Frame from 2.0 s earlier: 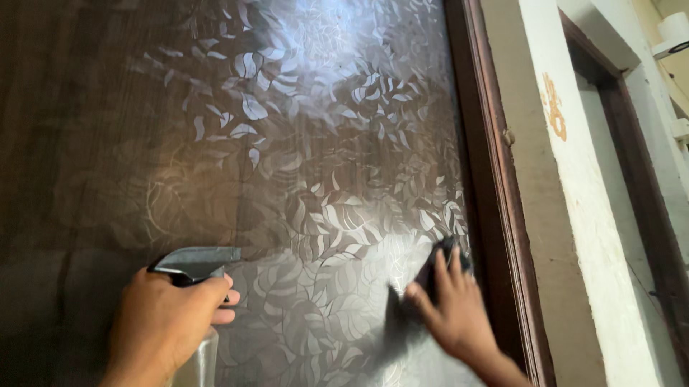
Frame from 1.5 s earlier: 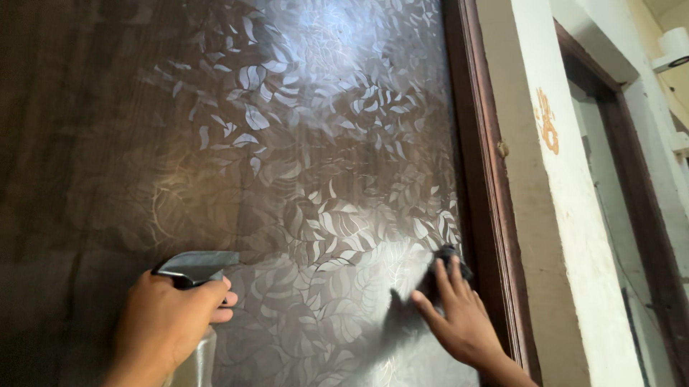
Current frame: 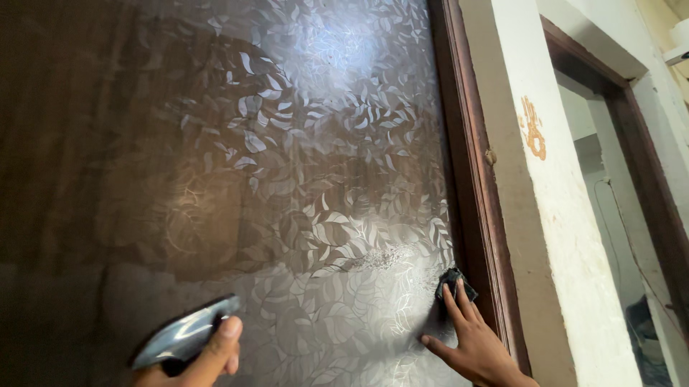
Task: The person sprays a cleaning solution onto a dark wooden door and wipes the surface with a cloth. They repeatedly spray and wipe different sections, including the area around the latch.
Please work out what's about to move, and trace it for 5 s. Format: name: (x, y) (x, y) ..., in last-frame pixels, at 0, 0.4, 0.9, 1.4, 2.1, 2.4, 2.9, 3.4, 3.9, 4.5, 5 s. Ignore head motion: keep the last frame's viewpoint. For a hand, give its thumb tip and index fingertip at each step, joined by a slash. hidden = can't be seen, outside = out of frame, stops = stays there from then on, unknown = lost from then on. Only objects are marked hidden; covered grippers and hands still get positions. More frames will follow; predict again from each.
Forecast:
clear spray bottle with black trigger: (183, 360) (113, 369) (119, 371) (148, 357) (155, 346) (149, 350) (153, 355) (149, 367) (151, 375) (155, 380) (156, 381)
small dark cleaning cloth: (454, 292) (455, 292) (454, 294) (446, 307) (436, 263) (440, 283) (433, 273) (422, 269) (400, 266) (377, 287) (370, 293)
left hand: (247, 331)/(234, 332) (173, 357)/(163, 353) (154, 347)/(153, 339) (183, 343)/(182, 341) (184, 354)/(184, 342) (184, 353)/(179, 338) (182, 346)/(177, 345) (186, 342)/(178, 341) stops
right hand: (425, 340)/(449, 286) (425, 342)/(449, 285) (423, 336)/(448, 281) (418, 344)/(437, 292) (405, 290)/(437, 252) (410, 312)/(436, 267) (407, 302)/(428, 259) (395, 295)/(418, 254) (373, 302)/(397, 255) (350, 343)/(370, 283) (343, 356)/(362, 290)

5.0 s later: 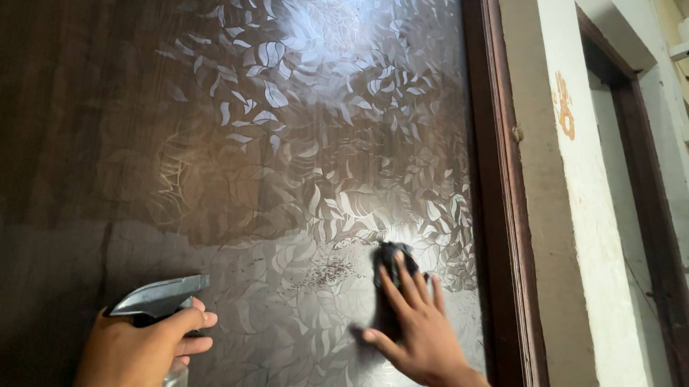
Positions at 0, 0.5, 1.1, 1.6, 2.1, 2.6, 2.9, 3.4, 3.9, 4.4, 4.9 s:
clear spray bottle with black trigger: (167, 353) (168, 357) (168, 366) (170, 366) (174, 369) (169, 380) outside outside outside outside outside
small dark cleaning cloth: (395, 268) (394, 274) (409, 255) (395, 245) (379, 241) (354, 242) (372, 266) (359, 271) (355, 262) (339, 254) (292, 277)
left hand: (199, 312)/(193, 312) (198, 313)/(193, 310) (200, 307)/(195, 311) (206, 308)/(197, 311) (206, 308)/(202, 313) (203, 304)/(202, 310) (195, 297)/(198, 305) (197, 307)/(201, 308) stops
right hand: (365, 332)/(386, 264) (367, 336)/(386, 267) (376, 301)/(398, 246) (360, 298)/(389, 241) (343, 305)/(373, 241) (312, 315)/(345, 244) (333, 334)/(360, 261) (321, 336)/(350, 263) (313, 328)/(342, 257) (295, 318)/(325, 250) (280, 348)/(290, 255)

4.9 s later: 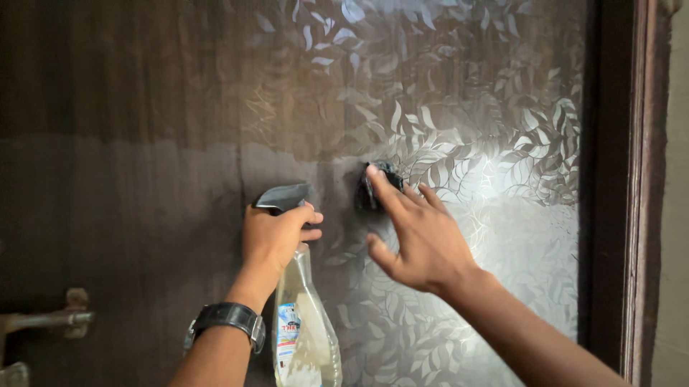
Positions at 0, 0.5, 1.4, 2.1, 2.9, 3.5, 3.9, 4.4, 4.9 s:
clear spray bottle with black trigger: (297, 288) (396, 282) (442, 234) (438, 243) (439, 244) (437, 246) (435, 245) (438, 246) (438, 239)
small dark cleaning cloth: (380, 185) (386, 178) (354, 187) (343, 188) (342, 183) (354, 174) (366, 182) (328, 193) (286, 172)
left hand: (308, 209)/(311, 209) (398, 194)/(393, 192) (365, 214)/(366, 194) (358, 211)/(367, 184) (349, 195)/(357, 178) (362, 187)/(370, 177) (374, 197)/(384, 178) (322, 205)/(336, 191) (289, 183)/(295, 172)
right hand: (374, 240)/(378, 167) (411, 226)/(416, 145) (445, 192)/(437, 170) (444, 195)/(435, 178) stops

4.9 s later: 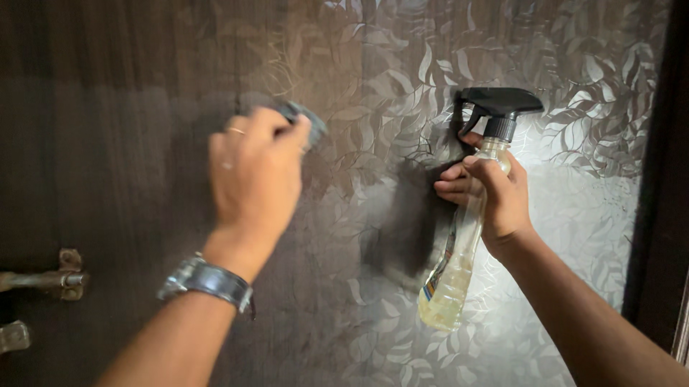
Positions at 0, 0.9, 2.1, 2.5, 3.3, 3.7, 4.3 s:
clear spray bottle with black trigger: (470, 210) (470, 211) (379, 180) stops
small dark cleaning cloth: (295, 126) (295, 110) (253, 122) (255, 132) (221, 160) (202, 146) (222, 135)
left hand: (299, 139)/(306, 126) (298, 126)/(305, 108) (251, 137)/(262, 123) (258, 149)/(265, 132) (234, 174)/(241, 155) (217, 156)/(218, 131) (228, 150)/(232, 130)
right hand: (476, 161)/(468, 139) (476, 161)/(464, 139) (375, 119)/(365, 116) stops

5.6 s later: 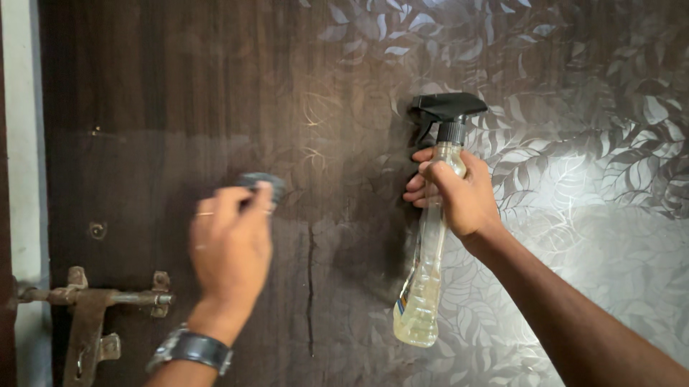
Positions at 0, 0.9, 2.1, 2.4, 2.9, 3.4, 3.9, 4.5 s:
small dark cleaning cloth: (258, 191) (265, 172) (226, 152) (200, 184) (190, 191) (171, 184) (155, 163) (109, 148)
left hand: (264, 204)/(270, 185) (271, 183)/(274, 164) (231, 169)/(232, 149) (209, 199)/(209, 176) (198, 211)/(201, 187) (178, 207)/(184, 180) (195, 195)/(172, 162) (170, 172)/(118, 143)

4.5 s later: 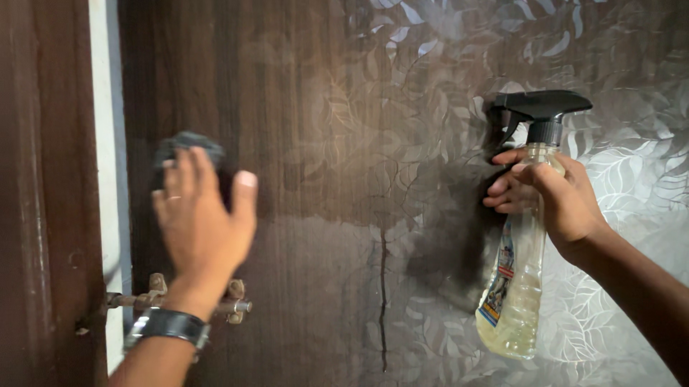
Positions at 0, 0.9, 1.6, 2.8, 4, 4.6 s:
small dark cleaning cloth: (189, 157) (181, 131) (156, 169) (145, 163) (204, 175) (181, 174)
left hand: (245, 180)/(194, 152) (234, 163)/(185, 126) (223, 186)/(159, 155) (206, 166)/(143, 155) (268, 200)/(210, 168) (245, 190)/(182, 166)

